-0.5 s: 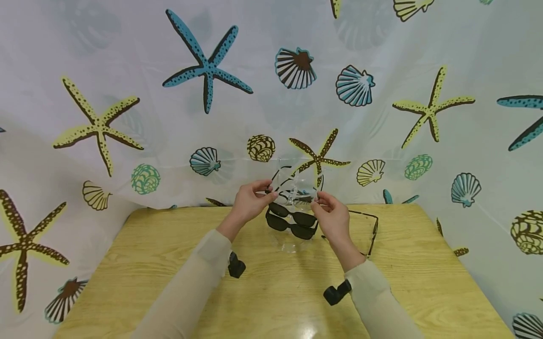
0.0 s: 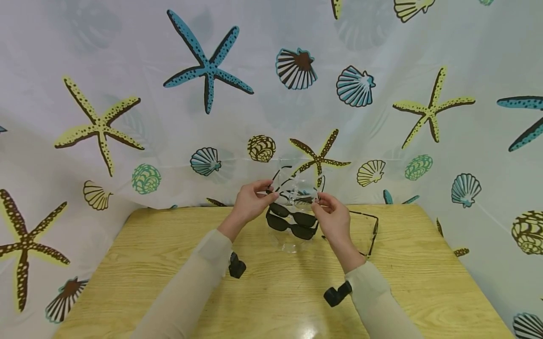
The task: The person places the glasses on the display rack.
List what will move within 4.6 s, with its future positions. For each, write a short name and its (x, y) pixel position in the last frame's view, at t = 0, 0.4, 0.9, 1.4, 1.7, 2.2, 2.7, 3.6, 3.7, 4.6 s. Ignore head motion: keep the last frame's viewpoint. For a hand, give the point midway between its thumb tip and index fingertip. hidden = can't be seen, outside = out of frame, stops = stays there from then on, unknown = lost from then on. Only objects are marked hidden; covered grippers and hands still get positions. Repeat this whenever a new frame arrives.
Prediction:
left hand: (262, 186) (261, 185) (259, 186) (253, 198) (270, 219) (312, 244) (334, 246) stops
right hand: (297, 195) (297, 195) (298, 196) (318, 201) (332, 206) (348, 206) (353, 208) (352, 211) stops

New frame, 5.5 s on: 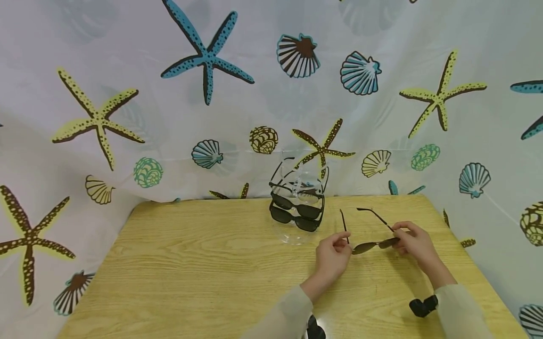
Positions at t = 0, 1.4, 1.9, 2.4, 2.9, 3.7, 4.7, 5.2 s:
thin metal-frame sunglasses: (376, 245) (372, 228) (366, 219) (347, 205) (325, 195) (306, 186) (299, 181) (299, 179)
left hand: (329, 233) (320, 210) (312, 198) (294, 185) (274, 174) (258, 165) (256, 161) (256, 160)
right hand: (365, 224) (371, 213) (367, 205) (352, 196) (335, 191) (315, 183) (308, 178) (308, 176)

